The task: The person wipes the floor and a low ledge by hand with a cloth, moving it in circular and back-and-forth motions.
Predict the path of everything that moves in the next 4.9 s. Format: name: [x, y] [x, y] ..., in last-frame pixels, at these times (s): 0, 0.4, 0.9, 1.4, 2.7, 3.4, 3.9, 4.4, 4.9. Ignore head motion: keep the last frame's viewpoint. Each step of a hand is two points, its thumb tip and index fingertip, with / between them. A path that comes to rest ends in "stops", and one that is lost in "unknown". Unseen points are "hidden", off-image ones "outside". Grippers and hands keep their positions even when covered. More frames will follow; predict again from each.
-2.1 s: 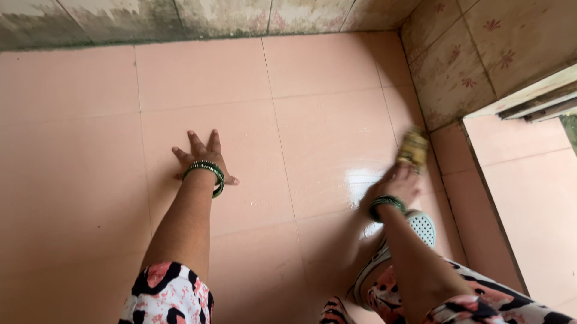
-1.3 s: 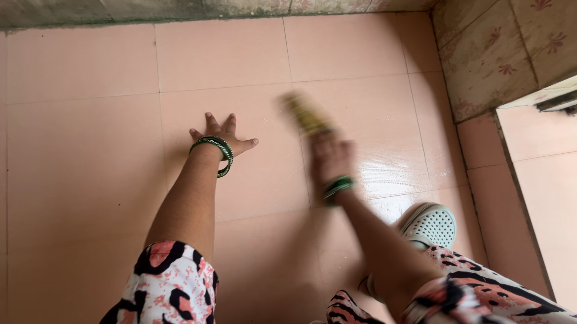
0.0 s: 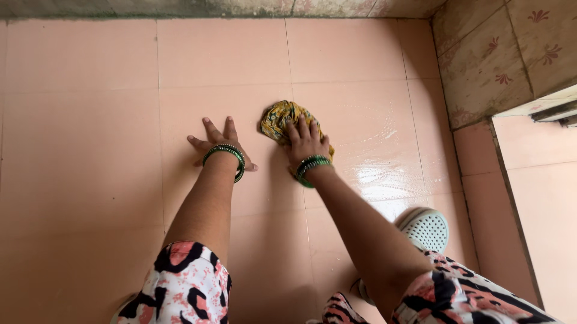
yellow patterned cloth: [287, 121] [277, 130] [275, 168] [278, 176] [266, 105] [229, 85] [215, 73] [196, 112] [260, 94]
left hand: [257, 171]/[228, 118] [260, 166]/[230, 124] [254, 172]/[237, 128] [241, 172]/[243, 137] [246, 124]/[248, 102] [206, 136]/[185, 119] [206, 139]/[184, 122] [190, 136]/[169, 123] [171, 181]/[139, 173]
right hand: [288, 148]/[291, 124] [284, 158]/[281, 129] [292, 193]/[279, 170] [293, 201]/[272, 184] [290, 116]/[291, 109] [224, 131]/[218, 108] [241, 95]/[233, 77] [220, 147]/[207, 131] [275, 110]/[266, 88]

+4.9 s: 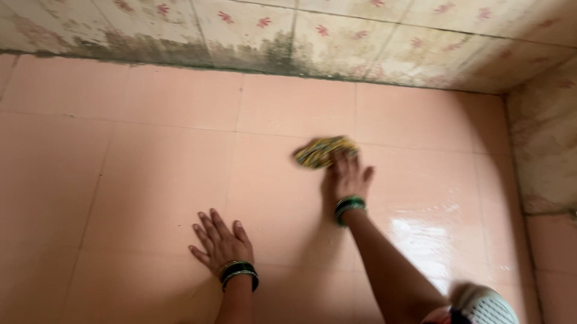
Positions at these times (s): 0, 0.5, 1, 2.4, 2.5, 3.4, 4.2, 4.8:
yellow patterned cloth: [325, 152] [227, 141] [233, 166] [288, 210] [295, 221] [330, 177] [388, 159] [428, 211]
left hand: [235, 222]/[210, 210] [237, 218]/[211, 206] [235, 210]/[211, 198] [271, 205]/[257, 177] [275, 210]/[261, 182] [309, 199]/[305, 168] [322, 201]/[307, 171] [327, 232]/[312, 189]
right hand: [336, 169]/[331, 148] [232, 163]/[232, 141] [250, 195]/[232, 178] [298, 236]/[280, 217] [299, 252]/[288, 231] [333, 201]/[323, 180] [388, 185]/[387, 169] [409, 224]/[423, 207]

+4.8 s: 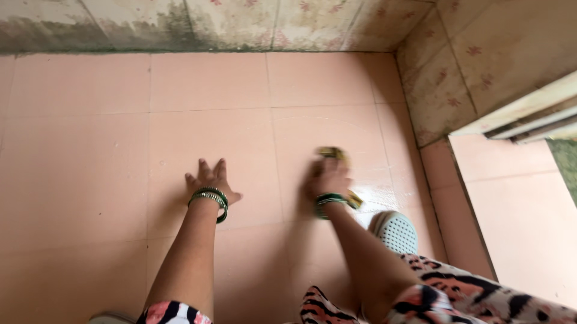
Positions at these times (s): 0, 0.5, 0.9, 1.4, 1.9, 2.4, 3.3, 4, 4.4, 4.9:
yellow patterned cloth: [334, 162] [327, 149] [354, 117] [125, 192] [79, 171] [61, 156] [62, 137] [98, 171] [114, 148] [132, 170]
left hand: [242, 197]/[222, 160] [261, 195]/[227, 156] [228, 166]/[226, 148] [74, 196]/[77, 161] [69, 152]/[60, 147] [41, 132]/[40, 129] outside [63, 214]/[53, 207] [72, 209]/[64, 199] [74, 210]/[60, 206]
right hand: [321, 177]/[330, 159] [337, 158]/[339, 161] [341, 121]/[349, 122] [137, 167]/[131, 167] [99, 151]/[82, 142] [78, 121]/[67, 117] [111, 93]/[105, 92] [127, 193]/[114, 171] [130, 167]/[127, 138] [172, 142]/[164, 141]

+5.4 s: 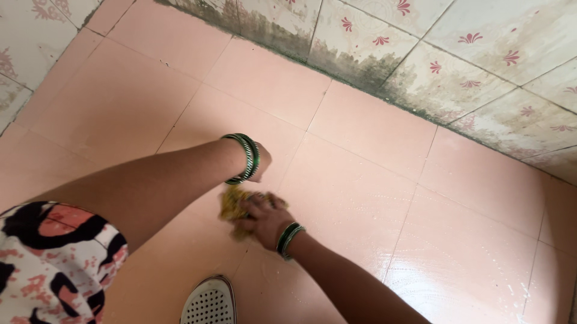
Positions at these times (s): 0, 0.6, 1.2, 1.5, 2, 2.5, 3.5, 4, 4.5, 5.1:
yellow patterned cloth: [243, 209] [393, 161] [319, 134] [326, 170] [284, 186] [347, 164] [492, 198] [466, 193] [535, 199] [483, 157]
left hand: [258, 181]/[250, 170] [216, 163]/[214, 160] [235, 177]/[235, 177] [216, 160]/[215, 158] [239, 162]/[255, 155] [252, 175]/[261, 170] [310, 184]/[322, 178] [377, 204]/[386, 165] [408, 203]/[395, 143] [422, 187]/[406, 126]
right hand: [248, 235]/[230, 221] [376, 182]/[389, 177] [326, 160]/[323, 139] [313, 192]/[314, 186] [307, 195]/[310, 174] [357, 159]/[361, 156] [490, 212]/[512, 199] [418, 207]/[427, 189] [523, 211]/[539, 202] [478, 180]/[483, 165]

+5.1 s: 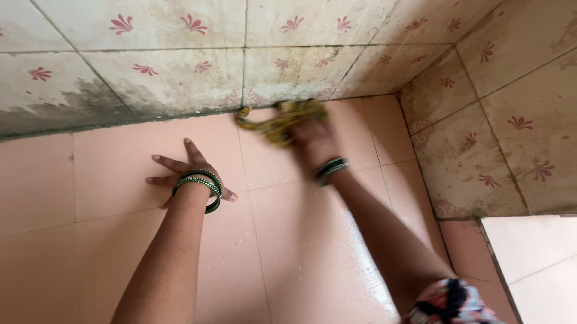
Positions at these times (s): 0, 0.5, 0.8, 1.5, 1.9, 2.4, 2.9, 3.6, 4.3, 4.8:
yellow patterned cloth: [288, 121] [393, 132] [414, 196] [416, 251] [318, 250] [342, 244] [401, 257] [290, 296] [285, 270] [382, 245]
left hand: [238, 198]/[184, 142] [240, 192]/[191, 142] [248, 208]/[219, 165] [308, 316]/[309, 241] [274, 304]/[299, 242] outside/[276, 243] [295, 316]/[276, 238] [276, 253]/[283, 241] [233, 311]/[225, 263] [231, 319]/[232, 265]
right hand: [297, 146]/[294, 127] [392, 164]/[399, 150] [401, 222]/[419, 211] [416, 270]/[427, 278] [288, 293]/[300, 265] [328, 276]/[331, 251] [392, 278]/[406, 255] [303, 275]/[287, 259] [264, 306]/[279, 272] [377, 261]/[394, 267]

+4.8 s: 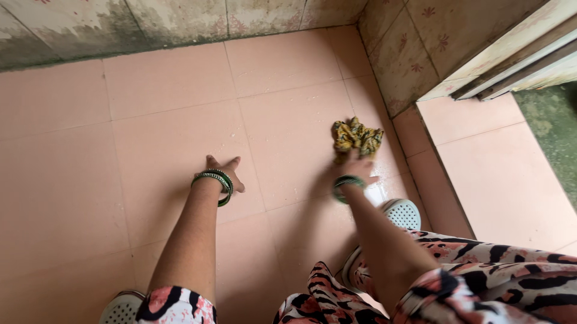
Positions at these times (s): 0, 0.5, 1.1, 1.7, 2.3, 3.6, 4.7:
yellow patterned cloth: [356, 139] [230, 204] [274, 158] [211, 189] [137, 163] [196, 98] [444, 134]
left hand: [240, 192]/[235, 158] [242, 180]/[232, 155] [222, 179]/[221, 162] [131, 204]/[156, 173] [75, 222]/[95, 178] [135, 122]/[140, 97] [408, 107]/[410, 101]
right hand: [353, 150]/[368, 157] [241, 232]/[230, 219] [290, 165]/[290, 146] [207, 176]/[206, 176] [118, 151]/[128, 135] [185, 88]/[190, 80] [456, 120]/[435, 106]

